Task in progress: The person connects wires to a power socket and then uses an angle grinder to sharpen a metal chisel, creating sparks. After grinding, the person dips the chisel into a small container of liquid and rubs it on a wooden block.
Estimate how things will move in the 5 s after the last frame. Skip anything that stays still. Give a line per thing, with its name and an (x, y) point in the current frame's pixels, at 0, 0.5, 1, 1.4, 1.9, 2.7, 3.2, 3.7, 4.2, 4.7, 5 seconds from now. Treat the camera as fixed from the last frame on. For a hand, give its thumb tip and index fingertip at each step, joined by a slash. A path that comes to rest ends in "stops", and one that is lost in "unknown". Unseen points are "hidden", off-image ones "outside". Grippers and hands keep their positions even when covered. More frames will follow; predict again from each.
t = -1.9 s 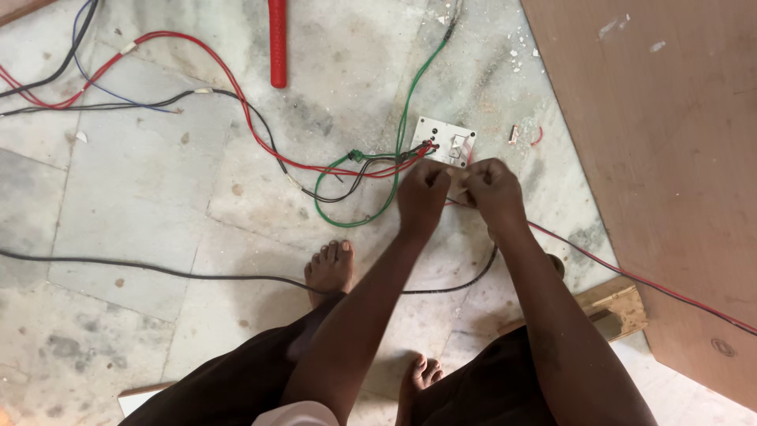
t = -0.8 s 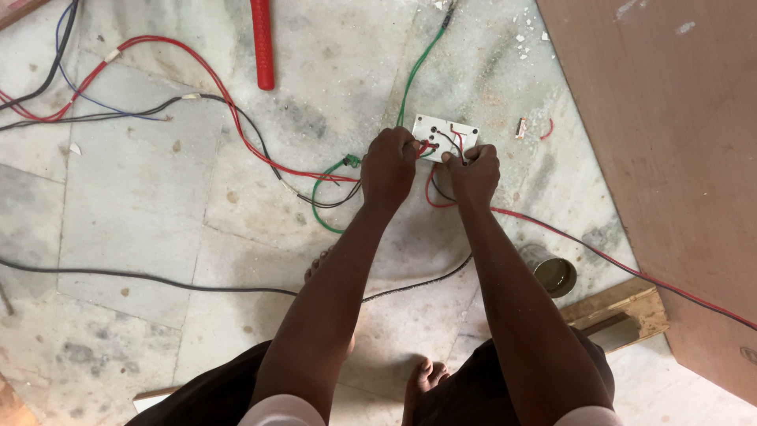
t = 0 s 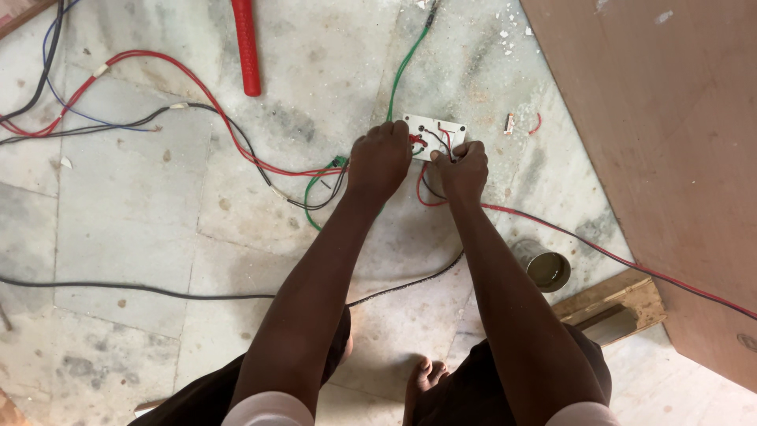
red and black wire bundle: (260, 164) (262, 168) (228, 199) (236, 195) stops
black power cord with red and black leads: (429, 191) (431, 195) (434, 192) (444, 195) (443, 195) (440, 195) (445, 198) (440, 197) (446, 193) stops
left hand: (404, 143)/(397, 140) (388, 122)/(378, 121) (342, 145)/(346, 139) (436, 164)/(440, 163) (431, 156)/(434, 164) (428, 154)/(435, 163) (434, 154)/(433, 164) (425, 156)/(426, 172) (386, 143)/(385, 140) (391, 179)/(390, 174) (392, 271)/(375, 253)
right hand: (433, 154)/(459, 155) (434, 158)/(460, 158) (453, 156)/(451, 168) (445, 157)/(446, 162) (444, 157)/(447, 151) (445, 153)/(444, 151) (435, 168)/(441, 153) (445, 150)/(448, 150) (455, 145)/(459, 147) (449, 138)/(455, 136) (455, 139)/(458, 140)

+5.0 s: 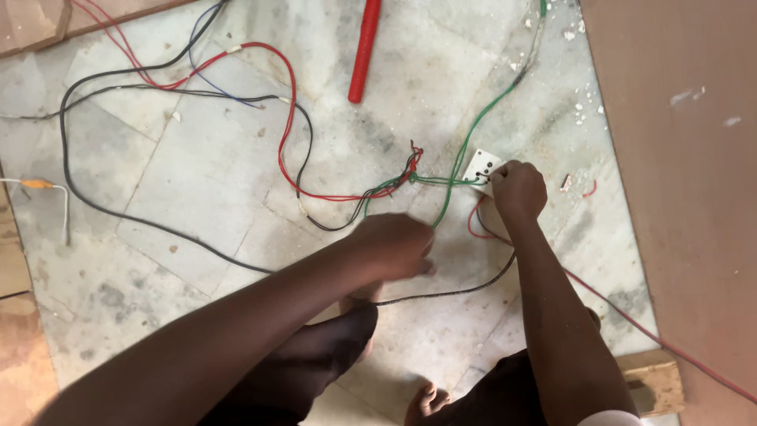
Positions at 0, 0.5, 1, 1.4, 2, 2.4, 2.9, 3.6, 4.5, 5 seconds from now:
black power cord with red and black leads: (480, 225) (508, 225) (513, 222) (511, 221) (504, 221) (512, 224) (508, 243) (500, 248) (507, 245) (491, 245)
left hand: (425, 276)/(411, 258) (518, 220)/(513, 214) (520, 206)/(521, 198) (520, 201)/(522, 198) (507, 190)/(508, 199) (506, 192)/(511, 196) (507, 201)/(500, 203) (420, 307)/(409, 272) (480, 336)/(506, 264) (475, 375)/(490, 317)
right hand: (496, 175)/(499, 177) (501, 182)/(503, 181) (499, 172)/(505, 175) (499, 173)/(502, 176) (514, 199)/(513, 180) (516, 197)/(509, 183) (506, 200)/(509, 192) (503, 185)/(504, 181) (489, 183)/(491, 181) (490, 192)/(493, 189)

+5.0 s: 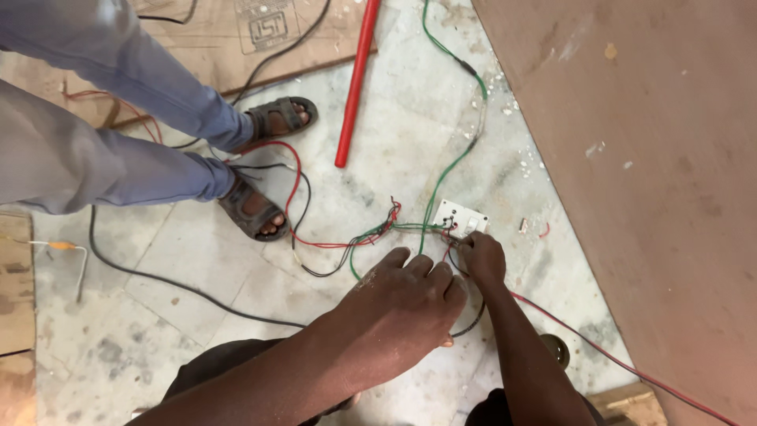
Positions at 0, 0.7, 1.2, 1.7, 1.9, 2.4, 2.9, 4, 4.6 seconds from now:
black power cord with red and black leads: (453, 263) (463, 251) (464, 261) (470, 261) (468, 260) (480, 251) stops
green chisel with pale handle: hidden (10, 115) (10, 115) (10, 115) (226, 101) (354, 194) (380, 234) (372, 67) (452, 247)
blue angle grinder: hidden hidden hidden hidden hidden hidden hidden outside (472, 192)
left hand: (440, 346)/(444, 289) (449, 360)/(446, 312) (455, 370)/(441, 335) (345, 330)/(327, 265) (243, 201)/(246, 121) (363, 238)/(366, 236) (384, 284)/(379, 269) (240, 34)/outside (441, 265)/(427, 219)
right hand: (462, 246)/(464, 245) (471, 240)/(476, 238) (473, 242)/(478, 241) (474, 243)/(483, 242) (477, 246)/(483, 242) (437, 221)/(428, 212) (379, 222)/(388, 204) outside (493, 198)/(472, 211)

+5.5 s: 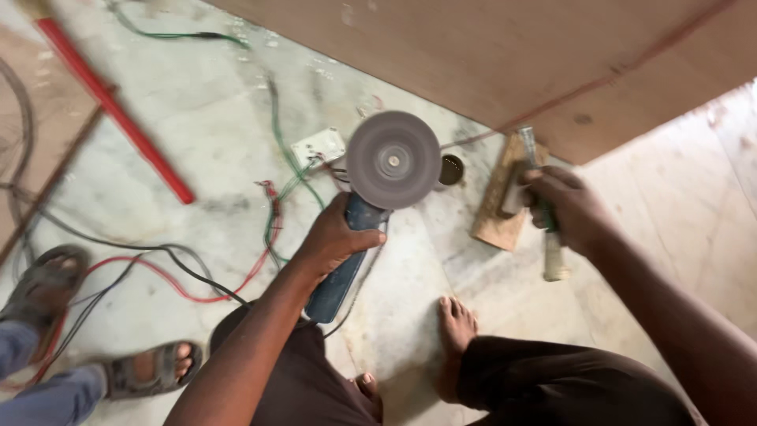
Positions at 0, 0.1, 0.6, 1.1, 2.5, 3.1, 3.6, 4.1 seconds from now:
green chisel with pale handle: (542, 207) (574, 223) (575, 298) (577, 308) (577, 293) stops
blue angle grinder: (362, 225) (384, 223) (455, 253) (453, 255) (448, 263) stops
left hand: (382, 237)/(367, 208) (401, 238)/(391, 210) (473, 271)/(461, 260) (470, 271)/(448, 256) (464, 278)/(438, 258) stops
right hand: (533, 179)/(523, 186) (571, 191)/(559, 198) (591, 274)/(566, 284) (593, 288)/(576, 302) (552, 281)/(531, 256) stops

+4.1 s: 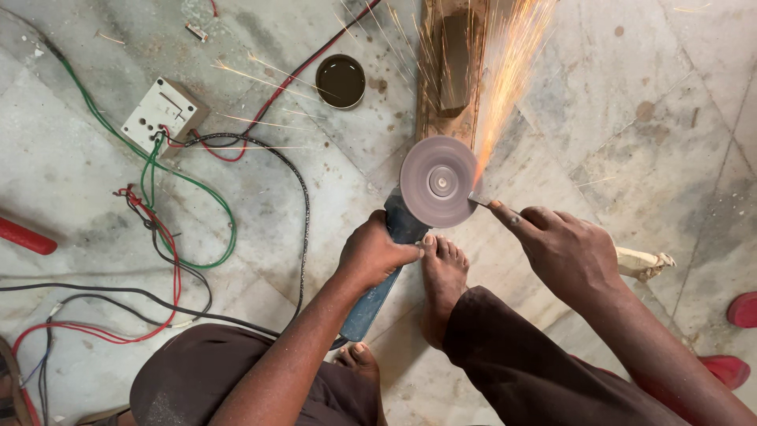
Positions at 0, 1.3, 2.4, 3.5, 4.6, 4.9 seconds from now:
right hand: (527, 231)/(492, 202) (528, 238)/(520, 219) (526, 238)/(492, 209) (525, 238)/(490, 209) (532, 237)/(499, 210) (533, 238)/(501, 209)

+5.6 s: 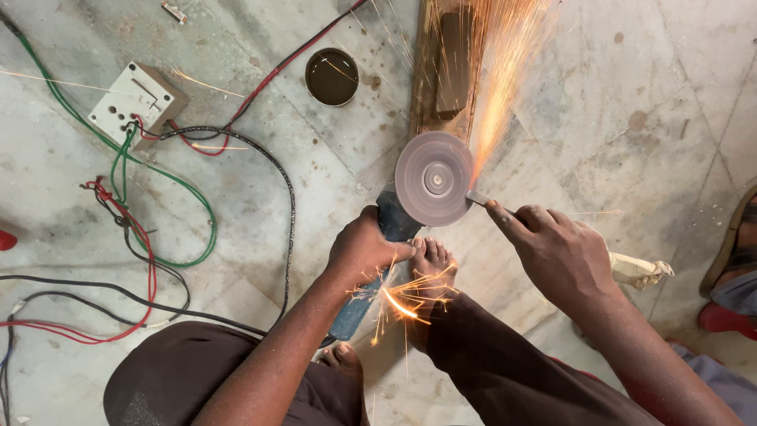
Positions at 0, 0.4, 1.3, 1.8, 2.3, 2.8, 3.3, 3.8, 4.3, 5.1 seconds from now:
green chisel with pale handle: (561, 240) (540, 258) (529, 279) (526, 280) (563, 248) stops
right hand: (525, 235)/(491, 203) (521, 247)/(513, 229) (540, 253)/(526, 254) (532, 252)/(517, 249) (520, 238)/(497, 209) (517, 238)/(491, 209) stops

